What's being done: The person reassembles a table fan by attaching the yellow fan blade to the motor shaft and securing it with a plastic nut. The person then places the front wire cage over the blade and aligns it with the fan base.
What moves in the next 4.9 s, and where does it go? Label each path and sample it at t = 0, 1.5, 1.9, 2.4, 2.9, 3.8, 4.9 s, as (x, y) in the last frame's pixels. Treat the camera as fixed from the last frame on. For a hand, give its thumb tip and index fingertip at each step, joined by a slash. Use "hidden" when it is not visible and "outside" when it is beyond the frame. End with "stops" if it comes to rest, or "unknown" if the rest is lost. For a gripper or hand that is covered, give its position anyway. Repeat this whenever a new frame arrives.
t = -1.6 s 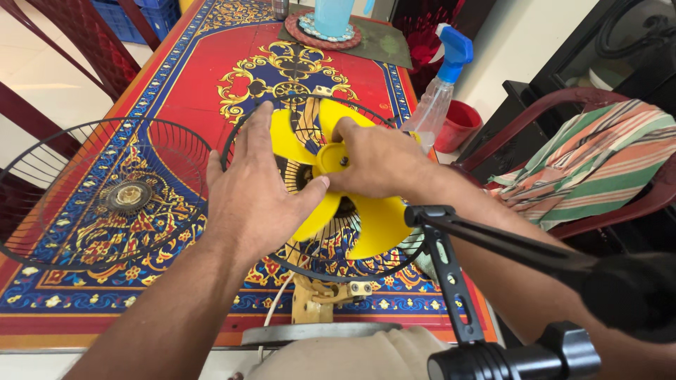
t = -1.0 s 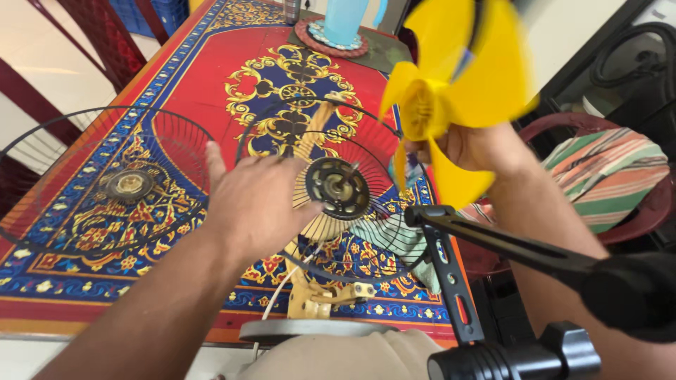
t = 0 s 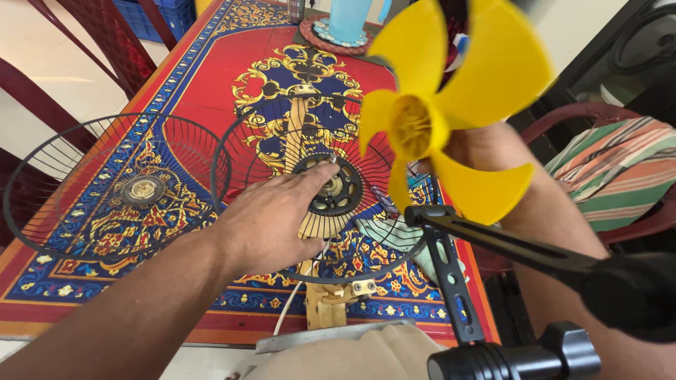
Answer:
yellow fan blade: (415, 126) (375, 134) (372, 137) (399, 114) (352, 150) (336, 150) (327, 154)
left hand: (317, 247)/(326, 163) (336, 193)/(355, 134) (335, 186)/(355, 129) (337, 184)/(336, 123) (326, 188)/(335, 174) (284, 139)/(315, 140) (244, 126)/(304, 134)
right hand: (454, 100)/(417, 109) (412, 123)/(379, 127) (408, 121)/(374, 130) (446, 96)/(399, 114) (349, 157)/(360, 126) (330, 180)/(338, 119) (320, 184)/(331, 125)

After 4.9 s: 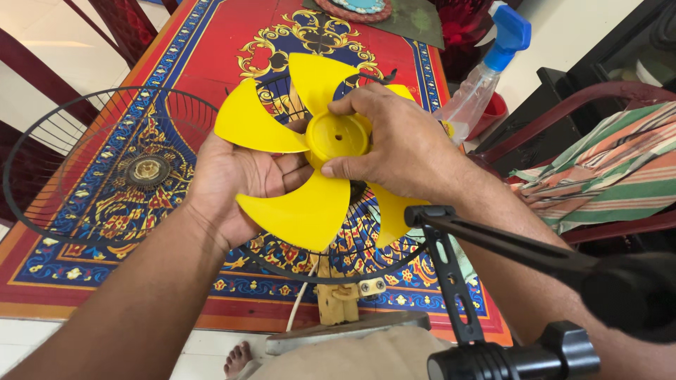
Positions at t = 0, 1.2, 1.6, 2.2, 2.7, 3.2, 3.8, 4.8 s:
yellow fan blade: (337, 140) (336, 141) (356, 153) (361, 151) (363, 154) (357, 149) (354, 149) (336, 145)
left hand: (247, 108)/(313, 118) (260, 112)/(308, 124) (228, 79)/(302, 99) (269, 67)/(290, 68) (370, 162)/(359, 109) (356, 157)/(347, 117) (262, 166)/(222, 110) (162, 182)/(180, 175)
right hand: (329, 174)/(342, 109) (328, 170)/(330, 107) (345, 181)/(361, 122) (349, 183)/(364, 125) (359, 181)/(357, 128) (352, 176)/(356, 127) (346, 178)/(356, 125) (331, 171)/(339, 119)

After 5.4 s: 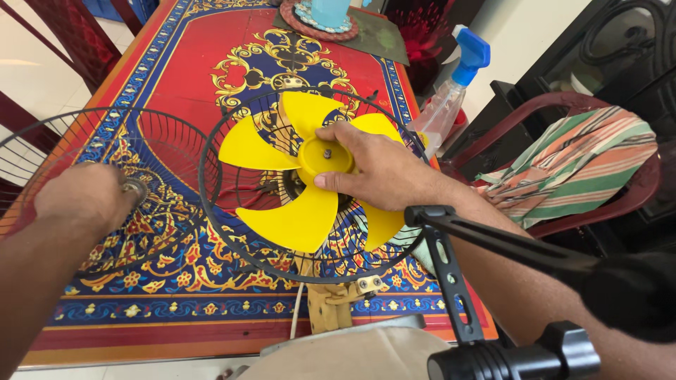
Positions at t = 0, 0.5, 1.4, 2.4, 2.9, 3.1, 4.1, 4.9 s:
cream plastic nut: (127, 191) (147, 159) (339, 149) (337, 148) (369, 127) (370, 131) (332, 154) (328, 160)
left hand: (142, 190)/(115, 188) (159, 161)/(140, 154) (333, 148)/(338, 137) (327, 176)/(320, 156) (328, 182)/(323, 160) (328, 183)/(325, 160) (330, 175)/(302, 125) (327, 184)/(310, 152)
right hand: (319, 181)/(325, 131) (320, 180)/(327, 131) (341, 185)/(346, 130) (343, 158)/(338, 126) (404, 125)/(372, 109) (394, 127)/(369, 109) (336, 163)/(331, 142) (326, 168)/(328, 147)

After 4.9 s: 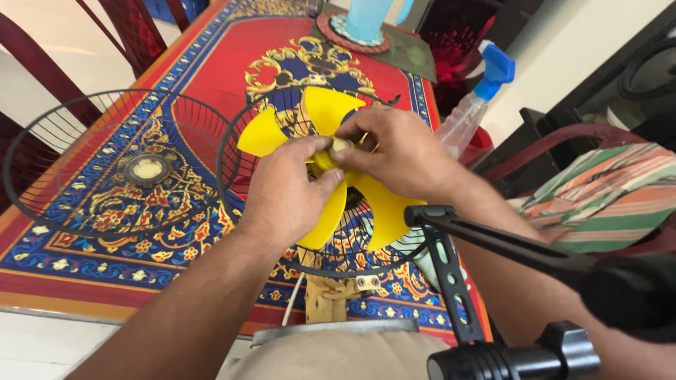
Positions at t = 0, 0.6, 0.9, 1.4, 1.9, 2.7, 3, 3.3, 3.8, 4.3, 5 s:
right hand: (339, 156)/(343, 138) (337, 157)/(357, 140) (344, 157)/(346, 134) (345, 156)/(346, 122) (343, 157)/(350, 125) (336, 155)/(359, 139) (337, 153)/(340, 134) (337, 162)/(363, 142) (337, 162)/(364, 144) (336, 165)/(361, 141) (339, 157)/(341, 127)

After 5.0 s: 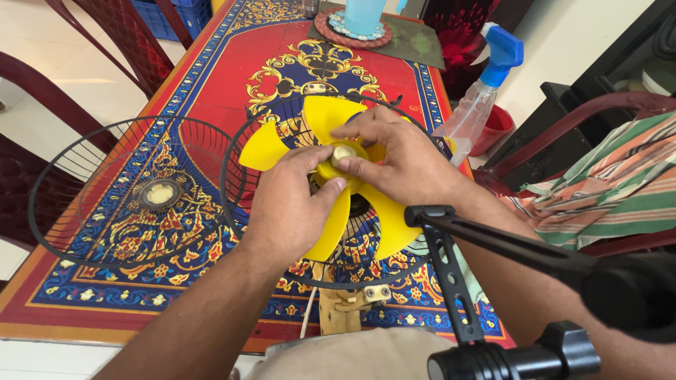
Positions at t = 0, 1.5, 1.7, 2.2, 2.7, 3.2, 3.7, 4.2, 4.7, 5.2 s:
right hand: (336, 166)/(337, 136) (340, 168)/(351, 149) (336, 173)/(357, 150) (336, 173)/(361, 152) (336, 174)/(360, 153) (333, 170)/(356, 150) (331, 166)/(351, 140) (338, 172)/(346, 133) (339, 171)/(342, 139) (338, 173)/(334, 145)

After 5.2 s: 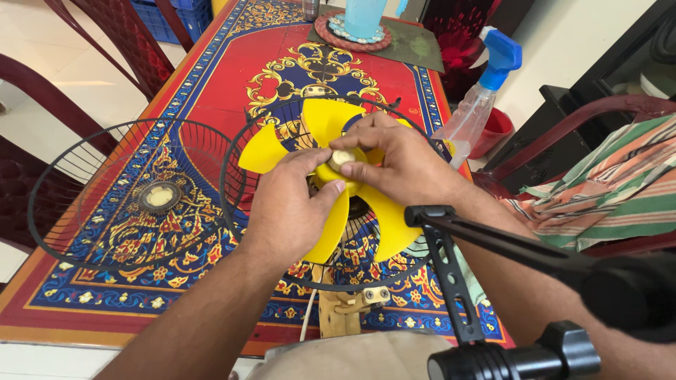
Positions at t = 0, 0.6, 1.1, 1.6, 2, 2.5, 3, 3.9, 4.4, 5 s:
right hand: (338, 173)/(334, 146) (338, 170)/(351, 150) (337, 168)/(341, 145) (337, 169)/(344, 146) (331, 171)/(332, 145) (333, 172)/(345, 150) (339, 172)/(349, 145) (338, 173)/(324, 150) (340, 175)/(326, 148) (343, 172)/(332, 152)

